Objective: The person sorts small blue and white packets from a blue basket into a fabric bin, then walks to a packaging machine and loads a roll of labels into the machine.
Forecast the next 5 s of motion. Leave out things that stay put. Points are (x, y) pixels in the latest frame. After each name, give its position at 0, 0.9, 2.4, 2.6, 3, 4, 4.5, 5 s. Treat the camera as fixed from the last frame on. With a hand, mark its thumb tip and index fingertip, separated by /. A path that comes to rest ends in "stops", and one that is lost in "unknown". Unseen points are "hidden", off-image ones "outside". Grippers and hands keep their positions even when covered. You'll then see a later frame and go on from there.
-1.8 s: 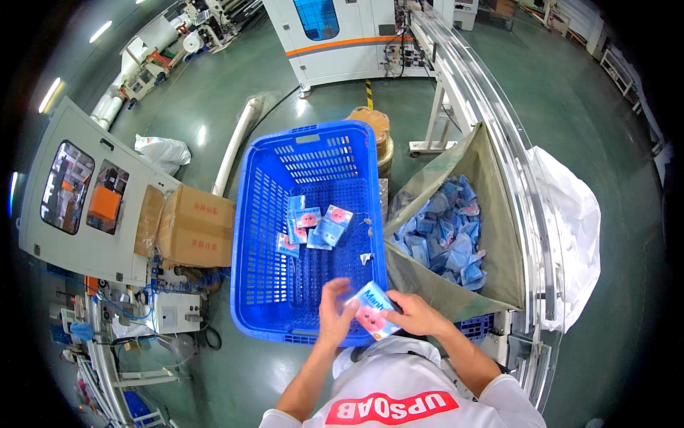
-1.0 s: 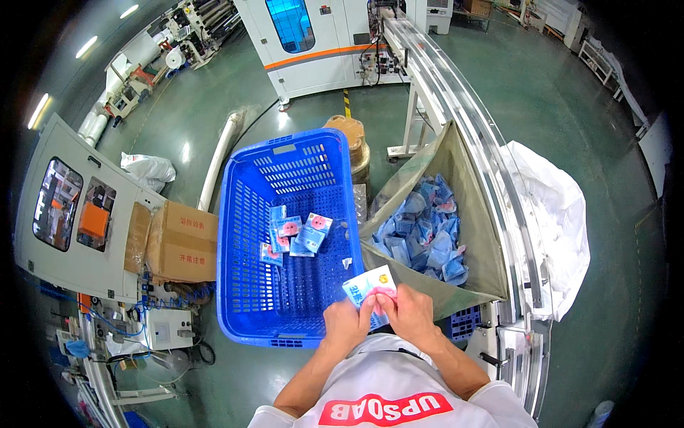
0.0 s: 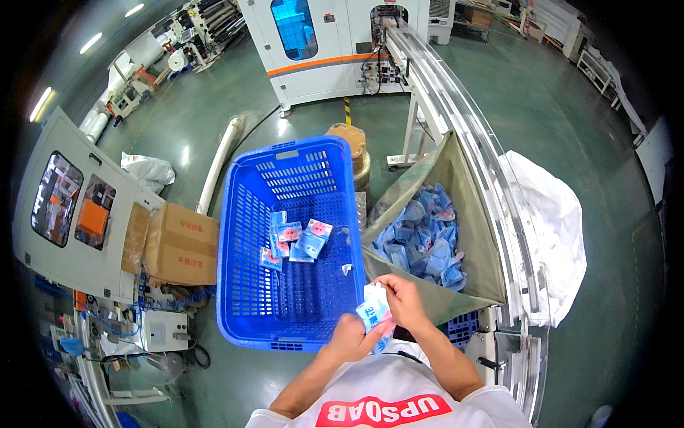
blue and pink tissue packet wrapper: (375, 317) (373, 291) (431, 247) (429, 251) hidden hidden hidden hidden
white tissue stack: hidden (362, 298) (323, 279) (343, 284) (470, 254) hidden hidden hidden
blue and white tissue packet wrapper: (312, 242) (312, 242) (312, 242) (312, 242) (312, 242) (314, 238) (340, 293) (352, 293)
left hand: (388, 326)/(384, 322) (385, 307)/(374, 287) (308, 281)/(317, 265) (330, 289)/(340, 272) (347, 297)/(361, 296) (317, 248)/(316, 248) (324, 300)/(325, 276) (354, 300)/(345, 300)
right hand: (379, 290)/(373, 288) (379, 291)/(373, 293) (439, 269)/(453, 251) (397, 304)/(404, 275) (488, 263)/(490, 258) (442, 299)/(443, 295) (352, 297)/(352, 292) (360, 301)/(372, 300)

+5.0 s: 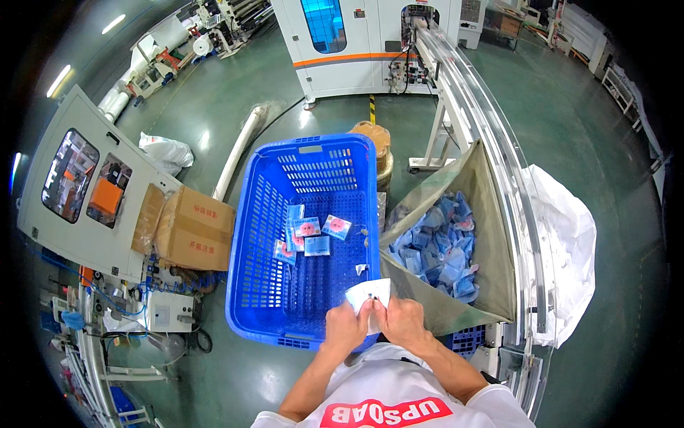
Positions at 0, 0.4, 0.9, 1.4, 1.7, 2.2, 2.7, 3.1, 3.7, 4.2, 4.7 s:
blue and white tissue packet wrapper: (369, 299) (369, 294) (394, 312) (407, 302) (443, 260) hidden hidden hidden hidden hidden hidden
white tissue stack: hidden hidden (366, 325) (378, 303) (342, 272) (443, 299) hidden hidden hidden hidden hidden
bunch of blue and pink tissue packets: (307, 234) (307, 234) (307, 234) (307, 234) (307, 234) (307, 234) (307, 234) (307, 234) (313, 235) (334, 252) (340, 296)
left hand: (369, 305)/(359, 303) (364, 294)/(361, 294) (365, 303)/(387, 307) (379, 303)/(379, 294) (327, 274)/(337, 260) (392, 300)/(395, 290) (311, 262)/(299, 254) (301, 250)/(289, 237) (303, 251)/(286, 241) (327, 263)/(317, 247) (315, 294)/(311, 282)
right hand: (375, 306)/(386, 306) (385, 300)/(396, 278) (388, 286)/(381, 289) (419, 284)/(411, 277) (465, 268)/(468, 259) (456, 293)/(461, 287) (481, 282)/(485, 277) (323, 250)/(328, 241) (298, 225)/(296, 205) (346, 238)/(355, 232) (358, 285)/(362, 273)

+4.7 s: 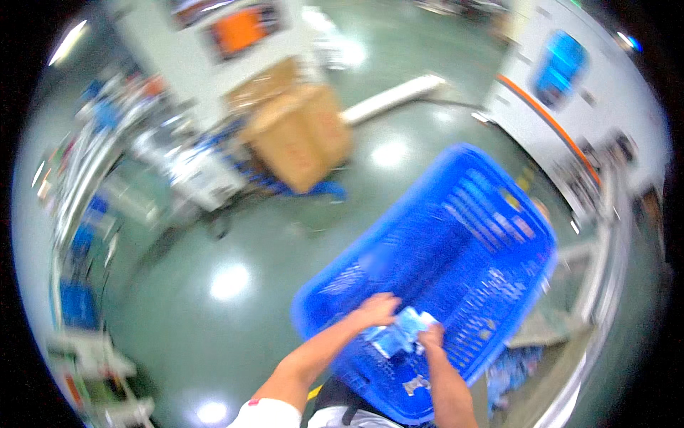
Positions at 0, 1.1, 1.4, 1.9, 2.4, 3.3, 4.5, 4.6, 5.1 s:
left hand: (390, 322)/(393, 305) outside outside outside unknown
right hand: (417, 331)/(428, 323) outside outside unknown

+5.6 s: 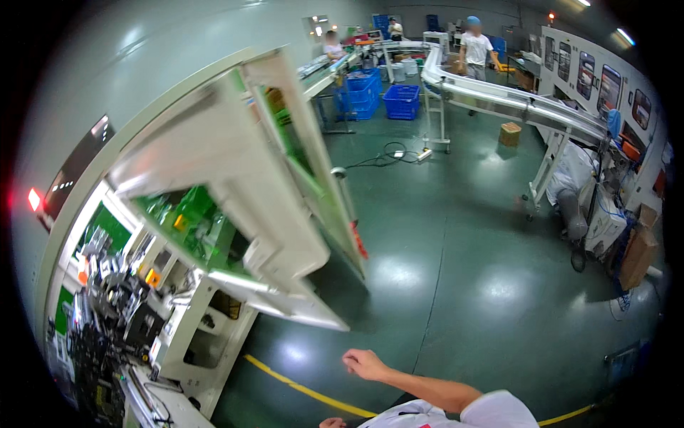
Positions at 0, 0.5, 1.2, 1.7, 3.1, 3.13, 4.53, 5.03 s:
stack of blue plastic crates: hidden (279, 129) (279, 129) (279, 129) (263, 116) (264, 114) (283, 135) (266, 132)
left hand: (340, 422)/(342, 420) (394, 292)/(392, 295) (372, 194)/(373, 198) (333, 120)/(331, 121) (286, 83)/(282, 83) (286, 83)/(283, 84) (332, 144)/(332, 146) (274, 130)/(271, 139)
right hand: (342, 364)/(343, 364) (412, 211)/(404, 210) (375, 118)/(371, 122) (335, 89)/(335, 91) (277, 92)/(271, 88) (276, 91)/(271, 87) (319, 136)/(317, 138) (295, 134)/(293, 135)

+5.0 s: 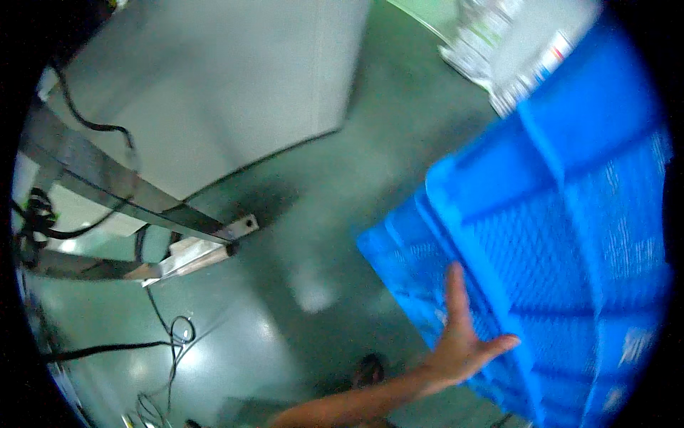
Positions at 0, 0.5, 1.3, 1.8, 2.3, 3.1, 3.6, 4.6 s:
stack of blue plastic crates: (534, 267) (604, 193) (638, 211) (638, 211) hidden hidden hidden hidden
left hand: (500, 341)/(450, 279) (558, 236)/(516, 217) (464, 33)/(453, 36) outside outside outside outside outside
right hand: (361, 424)/(367, 413) (453, 366)/(458, 349) (570, 183)/(568, 196) (514, 12)/(516, 17) outside outside outside outside

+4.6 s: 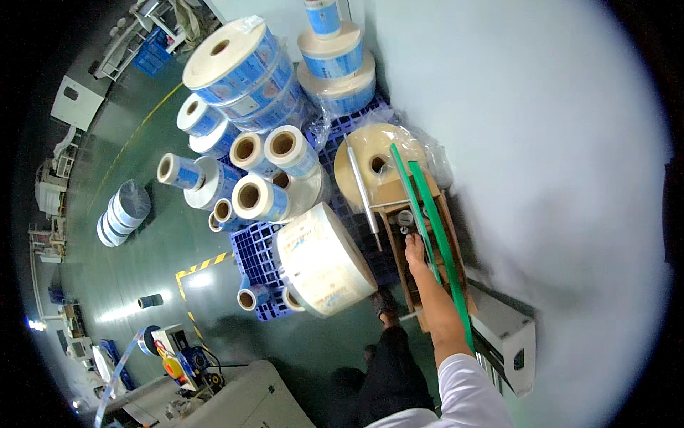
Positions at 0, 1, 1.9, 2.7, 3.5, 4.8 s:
dark metal part with bearing: (406, 221) hidden hidden hidden (122, 323) (113, 373)
left hand: outside outside (323, 426)/outside (184, 354)/(186, 352) (102, 333)/(108, 334) (104, 386)/(108, 390)
right hand: (409, 236)/(416, 235) (401, 213)/(403, 215) (419, 218)/(422, 219) (140, 292)/(143, 281) (90, 326)/(89, 333) (102, 377)/(104, 379)

